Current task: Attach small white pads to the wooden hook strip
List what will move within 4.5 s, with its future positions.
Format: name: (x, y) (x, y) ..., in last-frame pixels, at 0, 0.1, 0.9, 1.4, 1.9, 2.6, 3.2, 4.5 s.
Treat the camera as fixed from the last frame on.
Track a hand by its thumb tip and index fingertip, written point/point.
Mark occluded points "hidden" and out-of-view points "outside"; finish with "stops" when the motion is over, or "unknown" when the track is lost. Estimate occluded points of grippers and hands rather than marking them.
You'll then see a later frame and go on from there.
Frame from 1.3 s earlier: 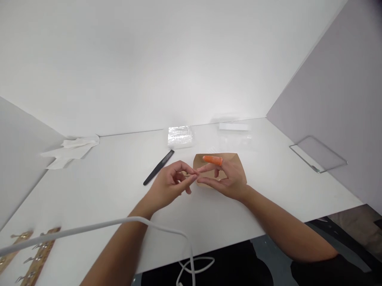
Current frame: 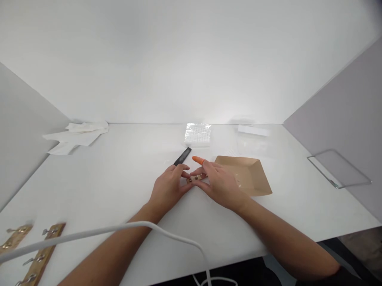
left hand: (194, 183)/(188, 172) (194, 183)/(187, 173) (194, 183)/(185, 176) (194, 182)/(186, 181) (193, 182)/(186, 184) (191, 184)/(187, 184) (191, 184)/(191, 179) (192, 180)/(193, 180)
right hand: (196, 180)/(193, 168) (196, 179)/(192, 166) (196, 178)/(190, 170) (196, 177)/(192, 173) (196, 177)/(191, 170) (195, 178)/(190, 170) (203, 175)/(200, 170) (214, 201)/(214, 203)

